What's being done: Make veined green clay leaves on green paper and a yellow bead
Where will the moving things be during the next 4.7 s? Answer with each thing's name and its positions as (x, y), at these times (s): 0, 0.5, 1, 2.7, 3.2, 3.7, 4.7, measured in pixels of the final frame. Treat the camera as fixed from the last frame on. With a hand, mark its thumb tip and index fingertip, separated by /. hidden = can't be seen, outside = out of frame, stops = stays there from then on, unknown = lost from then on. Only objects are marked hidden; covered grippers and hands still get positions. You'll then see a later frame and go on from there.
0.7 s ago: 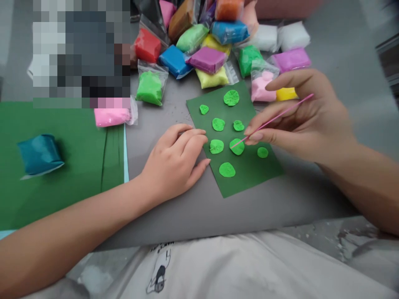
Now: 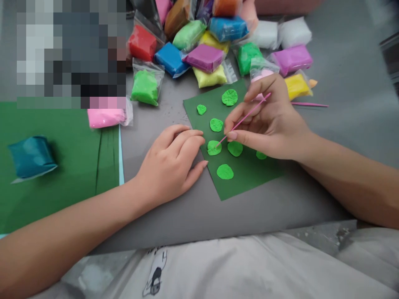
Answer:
pink sculpting tool: (243, 120) (243, 121) (255, 118) hidden hidden (266, 126) (246, 114)
right hand: (224, 142)/(246, 106) (222, 146)/(246, 110) (226, 145)/(260, 108) unknown

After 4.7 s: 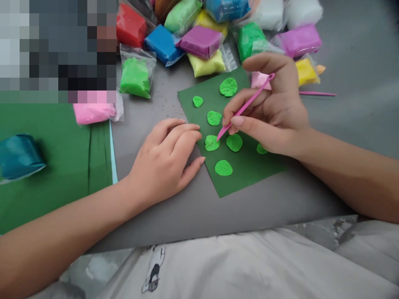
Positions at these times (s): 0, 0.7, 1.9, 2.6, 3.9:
pink sculpting tool: (246, 105) (240, 107) (239, 108) (231, 113) (234, 106)
left hand: (197, 156)/(203, 141) (198, 156)/(203, 140) (204, 165)/(190, 123) (201, 175)/(206, 127) (198, 173)/(200, 140)
right hand: (227, 126)/(245, 72) (217, 132)/(238, 82) (229, 121)/(226, 28) (222, 126)/(214, 55) (222, 116)/(223, 61)

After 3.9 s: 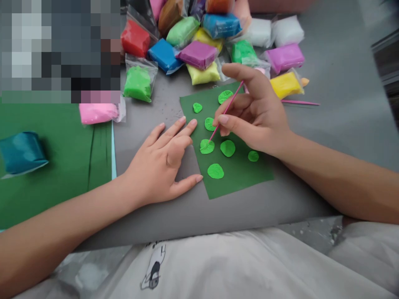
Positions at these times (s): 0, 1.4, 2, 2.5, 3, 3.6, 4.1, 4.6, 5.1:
pink sculpting tool: (226, 111) (222, 113) (224, 111) (219, 113) (234, 83) (210, 78) (246, 54) (300, 139) (282, 121)
green paper with clay leaves: (226, 140) (226, 140) (226, 140) (226, 140) (226, 140) (225, 140) (219, 135) (223, 150) (215, 156)
left hand: (194, 173)/(197, 142) (196, 172)/(192, 147) (197, 174)/(194, 148) (197, 174)/(194, 147) (197, 174)/(195, 147) (196, 175)/(197, 134) (183, 162)/(182, 130) (169, 151)/(164, 123) (173, 135)/(167, 107)
right hand: (216, 120)/(217, 73) (214, 121)/(209, 60) (210, 121)/(203, 59) (213, 124)/(195, 88) (222, 93)/(223, 25) (207, 100)/(204, 96) (228, 85)/(245, 85) (256, 133)/(275, 141) unknown

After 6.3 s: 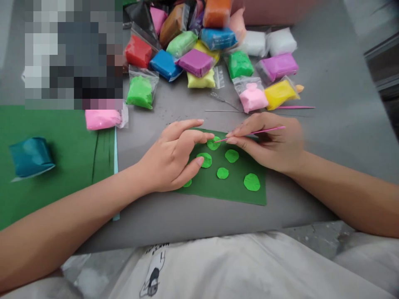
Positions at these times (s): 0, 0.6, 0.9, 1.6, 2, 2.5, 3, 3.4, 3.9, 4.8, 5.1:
pink sculpting tool: (252, 133) (251, 135) (252, 135) (262, 137) (255, 149) (250, 155) (256, 156) (255, 117) (248, 120) (256, 104) (225, 104)
left hand: (195, 158)/(212, 141) (196, 159)/(214, 141) (197, 160)/(214, 141) (198, 161)/(214, 140) (199, 160)/(213, 141) (198, 160)/(213, 139) (197, 160)/(213, 140) (198, 159)/(210, 142) (198, 159)/(210, 142) (194, 157)/(207, 140) (192, 156)/(203, 140)
right hand: (225, 139)/(229, 140) (225, 139)/(229, 143) (227, 138)/(232, 143) (231, 140)/(242, 146) (230, 142)/(241, 153) (227, 148)/(241, 161) (231, 146)/(245, 155) (233, 132)/(256, 108) (226, 136)/(251, 120) (234, 114)/(251, 84) (210, 120)/(208, 97)

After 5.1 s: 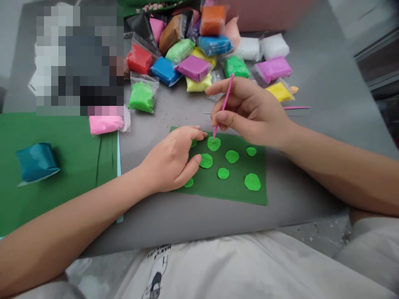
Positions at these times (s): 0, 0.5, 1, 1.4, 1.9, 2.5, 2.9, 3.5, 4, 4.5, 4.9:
pink sculpting tool: (223, 106) (219, 115) (217, 115) (218, 112) (220, 108) (222, 109) (222, 110) (223, 110) (220, 108) (214, 113) (208, 112)
left hand: (193, 157)/(204, 141) (193, 158)/(204, 141) (193, 157)/(204, 141) (193, 158)/(204, 142) (194, 156)/(204, 142) (194, 156)/(204, 142) (193, 155)/(204, 142) (193, 156)/(204, 142) (192, 157)/(203, 141) (192, 159)/(201, 143) (194, 156)/(197, 154)
right hand: (210, 122)/(208, 100) (203, 123)/(201, 104) (202, 123)/(199, 103) (204, 120)/(200, 103) (213, 109)/(203, 101) (216, 112)/(208, 106) (216, 113)/(208, 107) (216, 111)/(211, 107) (216, 111)/(204, 104) (209, 118)/(195, 110) (200, 115)/(191, 107)

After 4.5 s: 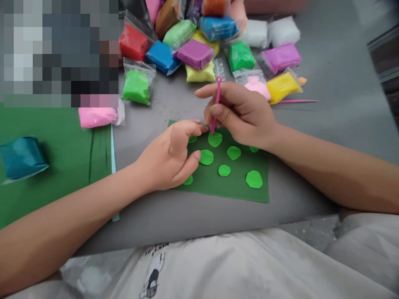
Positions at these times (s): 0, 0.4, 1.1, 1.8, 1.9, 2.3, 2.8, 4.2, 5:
pink sculpting tool: (216, 105) (209, 103) (251, 108) (246, 116) (246, 116) (249, 111) (251, 108) (276, 91) hidden
left hand: (191, 155)/(201, 138) (193, 152)/(197, 150) (192, 151)/(198, 149) (193, 150)/(198, 148) (193, 151)/(198, 148) (193, 150)/(198, 148) (193, 150)/(198, 148) (185, 134)/(194, 129) (5, 33)/(5, 45)
right hand: (211, 110)/(195, 101) (200, 106)/(190, 98) (235, 111)/(239, 118) (231, 120)/(235, 126) (231, 121)/(235, 126) (236, 113)/(237, 119) (238, 108)/(239, 117) (260, 87)/(252, 76) (222, 116)/(219, 122)

